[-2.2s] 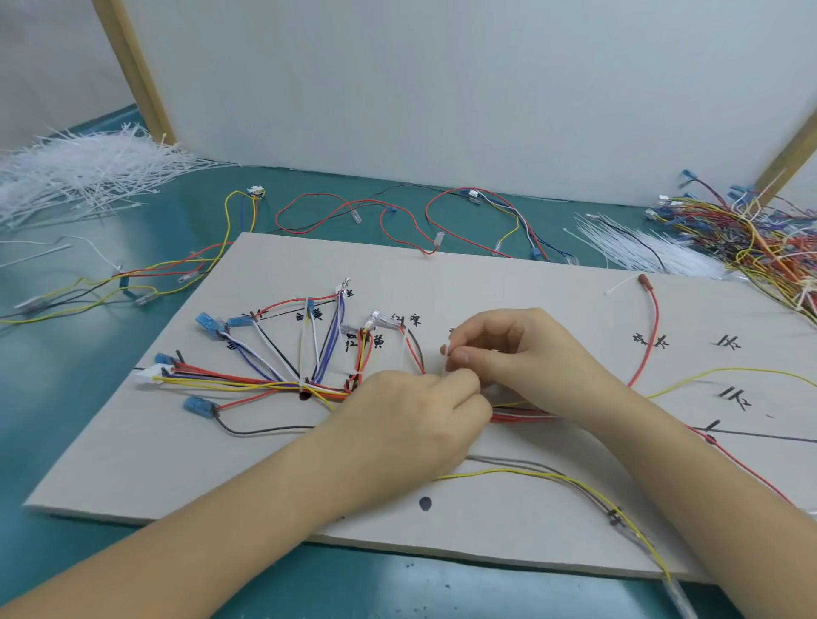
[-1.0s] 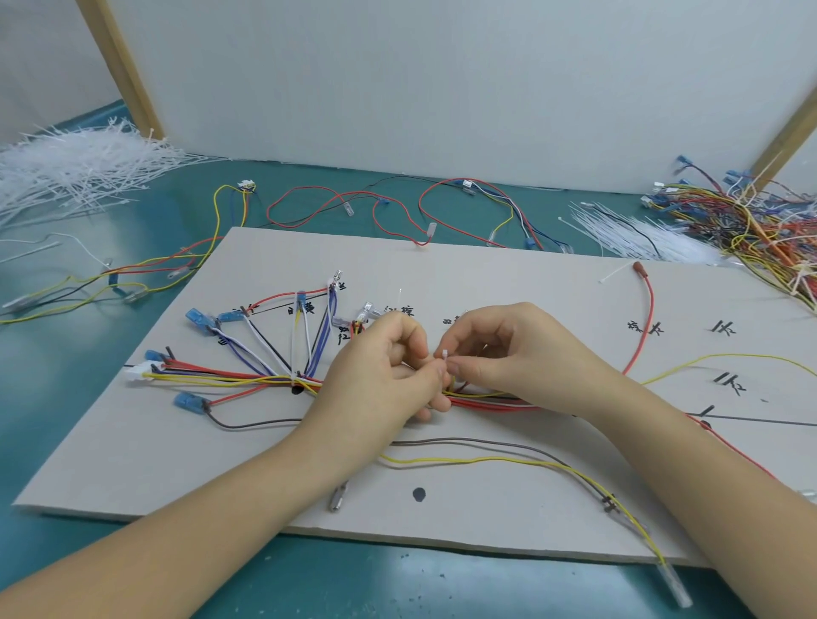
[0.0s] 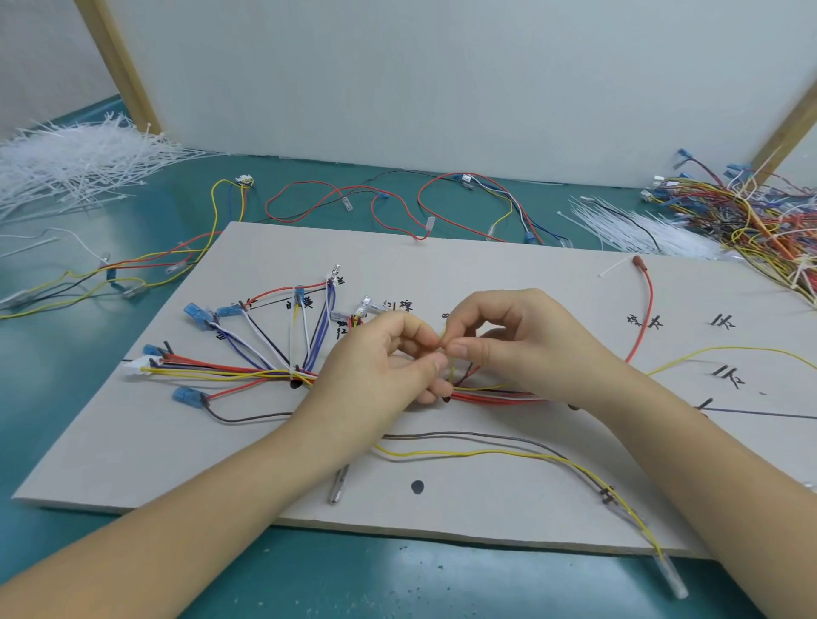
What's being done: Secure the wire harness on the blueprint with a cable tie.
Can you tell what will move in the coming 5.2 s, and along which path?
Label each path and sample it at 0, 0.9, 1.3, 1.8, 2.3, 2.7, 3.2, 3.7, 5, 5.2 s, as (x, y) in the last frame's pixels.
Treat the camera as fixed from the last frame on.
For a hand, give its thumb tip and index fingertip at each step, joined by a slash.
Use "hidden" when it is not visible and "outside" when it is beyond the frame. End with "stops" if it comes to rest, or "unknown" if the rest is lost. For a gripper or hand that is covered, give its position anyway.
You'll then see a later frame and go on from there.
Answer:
white cable tie: hidden hidden hidden hidden (619, 237) (602, 237) (560, 325) (557, 341) (568, 357) (568, 356)
left hand: (442, 356)/(442, 348) (444, 375)/(442, 393) (452, 378)/(454, 383) (466, 368)/(482, 322) (464, 371)/(481, 371) (530, 374)/(530, 360) (538, 370)/(533, 375) (537, 394)/(557, 400) (559, 354)/(562, 364) (566, 361)/(563, 357)
right hand: (441, 347)/(446, 351) (455, 305)/(455, 316) (471, 286)/(470, 297) (633, 238)/(596, 238) (602, 252)/(595, 251) (608, 232)/(607, 239) (569, 293)/(570, 288) (559, 360)/(553, 357) (561, 361)/(561, 361) (564, 363)/(564, 360)

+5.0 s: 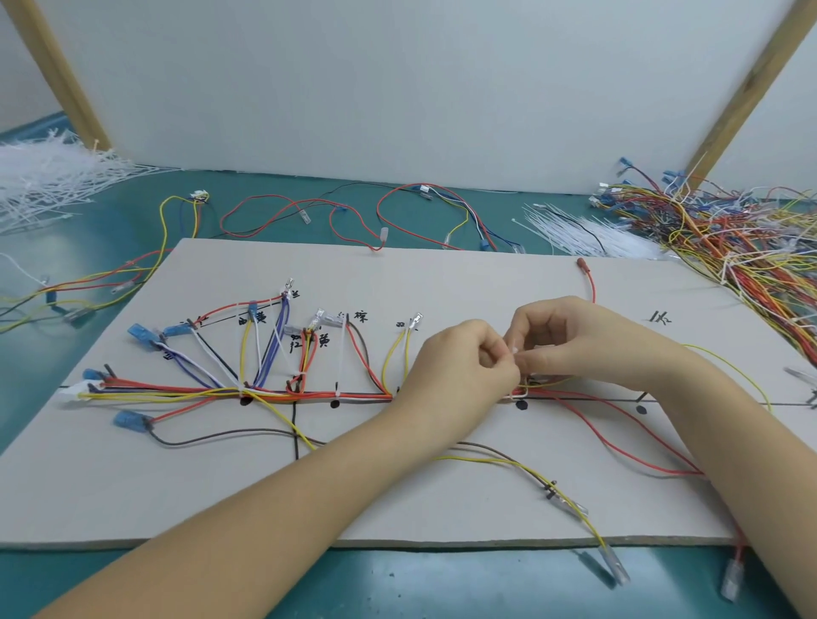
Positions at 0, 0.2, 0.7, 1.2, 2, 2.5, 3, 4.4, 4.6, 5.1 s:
white cable tie: hidden hidden hidden hidden hidden hidden hidden (543, 230) (539, 231) (487, 221)
left hand: (507, 357)/(509, 366) (515, 363)/(509, 359) (510, 363)/(518, 359) (511, 362)/(515, 359) (514, 355)/(512, 351) (515, 344)/(522, 361) (523, 380)/(519, 394) (459, 456)/(447, 479) (443, 508)/(434, 490) (458, 450)/(449, 461)
right hand: (510, 363)/(510, 363) (514, 365)/(512, 362) (512, 364)/(513, 361) (513, 364)/(514, 361) (509, 353)/(509, 359) (516, 336)/(519, 341) (522, 308)/(524, 320) (554, 245)/(551, 241) (555, 239)/(549, 240) (526, 269)/(490, 277)

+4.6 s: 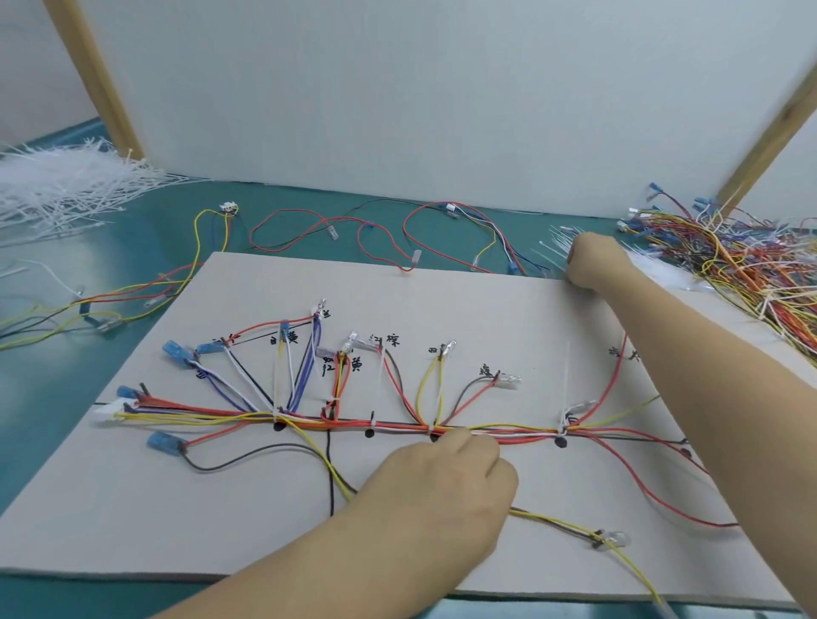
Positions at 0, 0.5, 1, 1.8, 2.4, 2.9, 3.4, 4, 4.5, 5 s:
white cable tie: (568, 255) (533, 253) (552, 340) (588, 506) (572, 506) (606, 495) (503, 459) (453, 436) (444, 454) (437, 442)
left hand: (479, 549)/(471, 530) (500, 492)/(491, 503) (500, 482)/(493, 495) (456, 503)/(442, 534) (420, 485)/(415, 523) (432, 522)/(432, 534) (413, 492)/(406, 521) (418, 479)/(433, 490) (445, 532)/(462, 497) (424, 436)/(409, 480)
right hand: (584, 264)/(578, 264) (570, 302)/(536, 311) (629, 594)/(592, 547) (596, 563)/(591, 530) (616, 540)/(613, 541) (600, 527)/(599, 548) (472, 451)/(450, 440) (429, 452)/(415, 453) (430, 463)/(420, 462) (436, 442)/(418, 464)

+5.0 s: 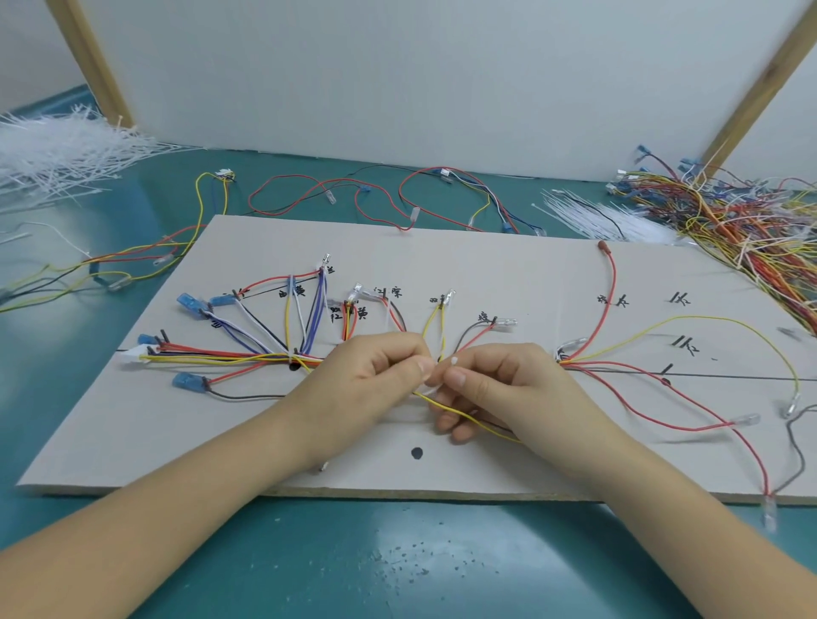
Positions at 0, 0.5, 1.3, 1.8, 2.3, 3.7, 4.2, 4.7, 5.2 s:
white cable tie: (443, 369) (440, 377) (438, 378) (438, 378) (437, 380) (438, 408) (447, 411) (448, 402) (462, 387)
left hand: (432, 364)/(420, 398) (427, 379)/(400, 406) (424, 377)/(394, 399) (419, 383)/(395, 405) (417, 384)/(397, 407) (458, 375)/(463, 392) (453, 388)/(447, 420) (458, 407)/(460, 416) (450, 419)/(451, 426)
right hand: (441, 372)/(427, 389) (437, 378)/(425, 396) (434, 380)/(422, 396) (437, 379)/(423, 400) (432, 385)/(419, 402) (454, 389)/(442, 382) (454, 390)/(441, 378) (459, 367)/(454, 380) (489, 345)/(477, 353)

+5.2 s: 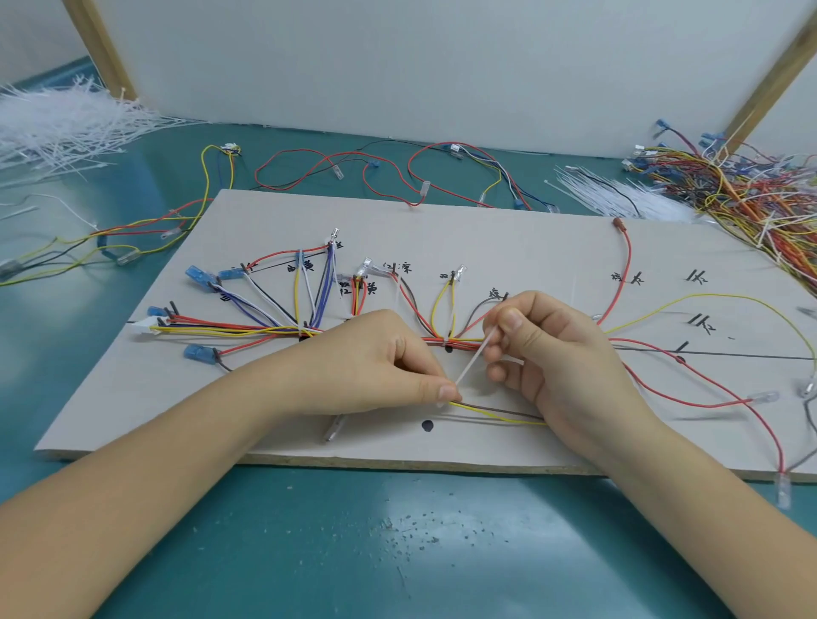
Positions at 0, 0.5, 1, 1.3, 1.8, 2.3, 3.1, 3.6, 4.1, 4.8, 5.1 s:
cardboard blueprint board: (492, 340) (492, 340) (492, 340) (492, 340) (492, 340) (492, 340) (492, 340) (492, 340) (492, 340) (401, 351) (330, 348)
multicolored wire harness: (442, 341) (440, 341) (441, 341) (443, 342) (441, 342) (441, 342) (443, 342) (443, 343) (443, 343) (350, 360) (278, 357)
white cable tie: (472, 361) (477, 358) (475, 356) (458, 353) (462, 359) (472, 368) (257, 409) stops
left hand: (461, 391)/(462, 399) (456, 399)/(443, 424) (457, 388)/(450, 412) (454, 386)/(442, 385) (447, 391)/(434, 396) (442, 409)/(431, 415) (397, 324)/(409, 318) (376, 321)/(398, 324) (386, 321)/(405, 326) (302, 354)/(300, 360) (217, 360)/(241, 343)
right hand: (501, 318)/(489, 326) (508, 312)/(504, 325) (516, 302)/(502, 309) (477, 331)/(467, 317) (448, 355)/(457, 375) (459, 370)/(473, 396) (527, 343)/(517, 332) (556, 340)/(529, 339) (578, 336)/(570, 348) (510, 355)/(491, 365) (420, 344)/(383, 279)

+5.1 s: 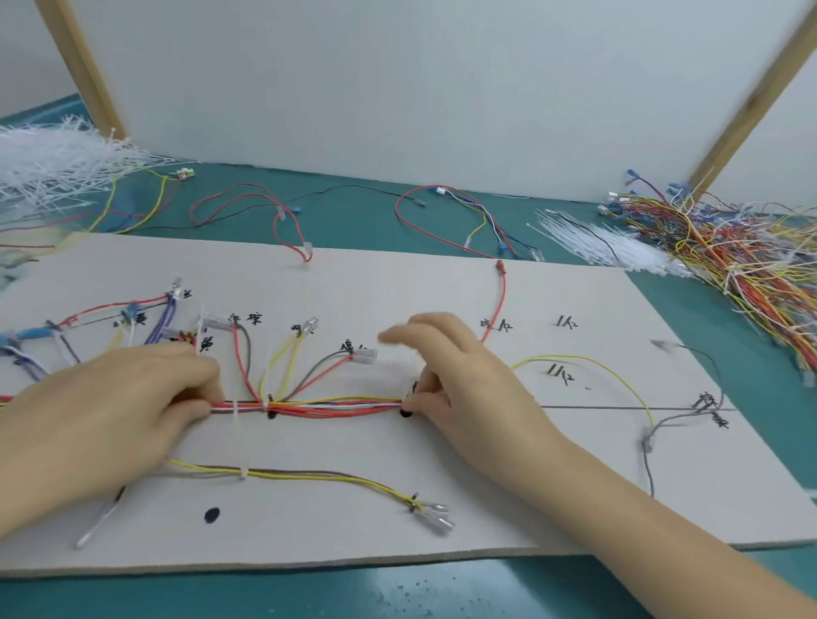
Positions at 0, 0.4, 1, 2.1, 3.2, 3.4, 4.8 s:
left hand: (199, 412)/(227, 397) (231, 317)/(254, 272) (456, 403)/(470, 396) (454, 427)/(465, 427) (461, 441)/(471, 451) (465, 439)/(474, 448) (465, 436)/(480, 434)
right hand: (411, 394)/(375, 332) (451, 399)/(469, 395) (544, 411)/(552, 431) (648, 419)/(616, 452) (622, 425)/(622, 421) (617, 400)/(602, 389) (537, 454)/(532, 453)

